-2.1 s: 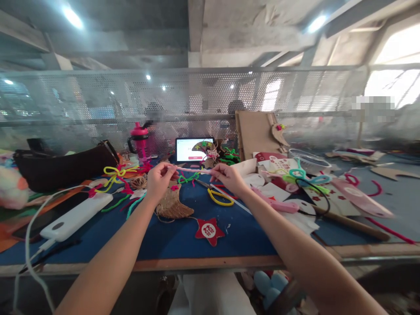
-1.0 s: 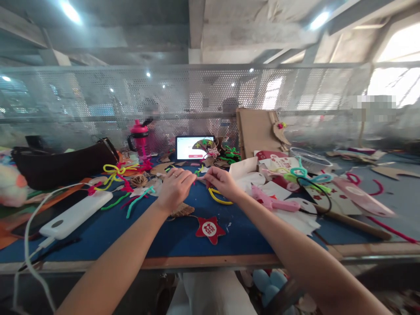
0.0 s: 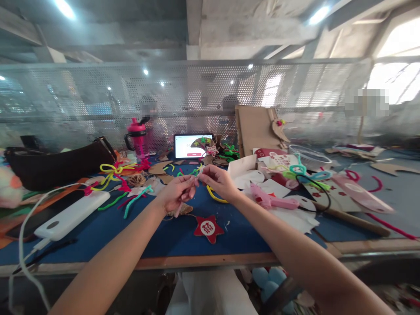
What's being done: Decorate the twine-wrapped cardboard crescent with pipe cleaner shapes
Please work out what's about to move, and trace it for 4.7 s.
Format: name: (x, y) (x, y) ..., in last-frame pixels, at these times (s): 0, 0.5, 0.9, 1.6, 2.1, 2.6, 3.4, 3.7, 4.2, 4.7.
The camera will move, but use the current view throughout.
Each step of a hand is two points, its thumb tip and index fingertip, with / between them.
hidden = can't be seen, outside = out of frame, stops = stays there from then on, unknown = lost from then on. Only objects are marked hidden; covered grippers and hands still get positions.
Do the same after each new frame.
light pink pipe cleaner: (190, 186) (198, 190) (191, 180) (192, 178) (188, 178) (189, 192) (198, 192) stops
teal pipe cleaner: (136, 198) (136, 198) (136, 198) (136, 198) (136, 198) (148, 190) (178, 197) (179, 197) (177, 198) (181, 181)
left hand: (199, 178)/(197, 186) (198, 180)/(197, 183) (192, 174)/(191, 176) (194, 179)/(193, 180) (193, 177)/(190, 180) (139, 192)/(140, 185) (184, 181)/(182, 185) (181, 173)/(180, 173) (171, 168)/(170, 170) (172, 174)/(171, 175)
right hand: (200, 176)/(202, 179) (201, 173)/(202, 182) (194, 186)/(197, 193) (196, 186)/(198, 191) (198, 189)/(200, 188) (200, 193)/(200, 193) (199, 183)/(201, 187) (201, 186)/(202, 188) (194, 201)/(197, 196) (199, 187)/(201, 188)

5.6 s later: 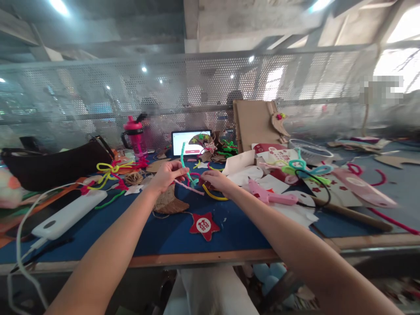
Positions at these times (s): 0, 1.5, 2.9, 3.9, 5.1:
teal pipe cleaner: (185, 168) (202, 169) (200, 165) (204, 169) (200, 166)
left hand: (190, 169)/(183, 173) (202, 168)/(194, 180) (199, 165)/(195, 177) (204, 173)/(193, 180) (197, 169)/(199, 171)
right hand: (201, 178)/(200, 184) (205, 163)/(206, 170) (204, 162)/(206, 174) (207, 164)/(213, 175) (203, 172)/(204, 178)

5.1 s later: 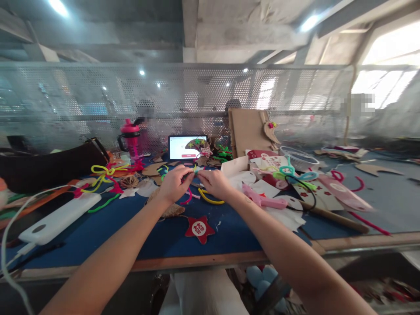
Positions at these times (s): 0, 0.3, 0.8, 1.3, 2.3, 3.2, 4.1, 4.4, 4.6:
teal pipe cleaner: (196, 171) (196, 172) (194, 175) (193, 173) (203, 174) (186, 165) (180, 163) (171, 164) (171, 159)
yellow-handled scissors: (207, 193) (207, 193) (207, 193) (207, 193) (207, 193) (207, 193) (205, 192) (201, 188) (203, 173)
left hand: (194, 174)/(195, 175) (194, 176)/(195, 173) (193, 174)/(193, 175) (192, 170)/(191, 174) (201, 172)/(194, 181) (184, 167)/(182, 170) (176, 165)/(174, 168) (171, 161)/(171, 164) (168, 159)/(166, 162)
right hand: (199, 176)/(200, 183) (201, 177)/(200, 180) (199, 178)/(199, 182) (196, 174)/(196, 180) (203, 164)/(206, 172) (204, 182)/(207, 184) (213, 193)/(212, 188) (206, 191)/(209, 191) (197, 178)/(200, 181)

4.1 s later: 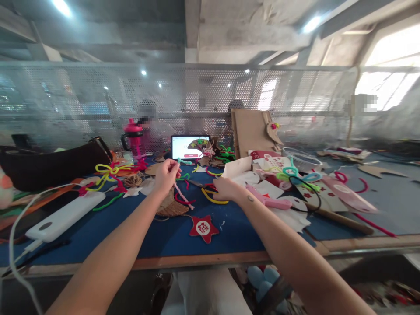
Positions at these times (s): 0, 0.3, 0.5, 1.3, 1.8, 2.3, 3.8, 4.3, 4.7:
teal pipe cleaner: (184, 163) (175, 163) (175, 159) (172, 154) (177, 163) (181, 170) (178, 169) (185, 175) (182, 174)
yellow-handled scissors: (209, 192) (206, 187) (209, 173) (195, 185) (196, 184) (199, 181) stops
left hand: (180, 164)/(178, 167) (175, 161)/(175, 163) (172, 159)/(170, 161) (175, 158)/(172, 163) (182, 162)/(180, 165) (185, 162)/(182, 166) (177, 155)/(175, 160) (189, 163)/(186, 167) (186, 163)/(184, 167)
right hand: (216, 193)/(215, 188) (209, 191)/(212, 190) (201, 178)/(204, 181) (193, 203)/(196, 192) (190, 194)/(198, 192) (190, 184)/(197, 193) (190, 189)/(199, 189) (194, 188)/(199, 185) (195, 185)/(202, 181)

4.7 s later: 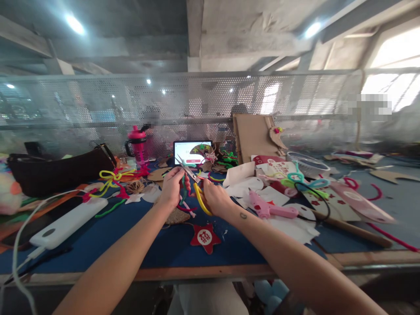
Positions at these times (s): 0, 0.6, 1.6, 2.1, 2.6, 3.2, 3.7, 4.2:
teal pipe cleaner: (184, 181) (185, 181) (199, 180) (202, 180) (203, 177) stops
yellow-handled scissors: (198, 188) (198, 187) (216, 205) stops
left hand: (187, 170)/(185, 174) (188, 172)/(186, 177) (200, 178)/(200, 183) (204, 185)/(205, 184) (205, 181)/(203, 189) (201, 185)/(198, 188) (203, 181)/(201, 188) (201, 186)/(198, 190)
right hand: (197, 192)/(204, 188) (200, 190)/(205, 189) (208, 187)/(214, 191) (205, 177)/(207, 187) (207, 174)/(212, 185) (206, 173)/(211, 186) (208, 177)/(208, 179) (208, 176)/(213, 185)

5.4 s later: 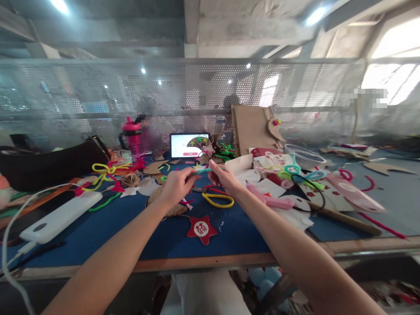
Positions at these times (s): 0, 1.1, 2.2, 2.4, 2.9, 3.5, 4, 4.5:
teal pipe cleaner: (203, 171) (204, 166) (218, 165) (218, 166) (214, 166) (203, 173) (206, 180) (206, 176)
left hand: (201, 175)/(197, 178) (190, 170)/(192, 171) (197, 167)/(193, 180) (197, 169)/(195, 181) (199, 177)/(203, 183) (196, 172)/(198, 176) (203, 180)/(204, 179) (202, 179)/(203, 179)
right hand: (213, 158)/(212, 175) (213, 156)/(210, 170) (206, 165)/(209, 175) (205, 167)/(209, 176) (207, 162)/(211, 179) (202, 166)/(212, 182) (196, 181)/(207, 189) (199, 182)/(205, 187)

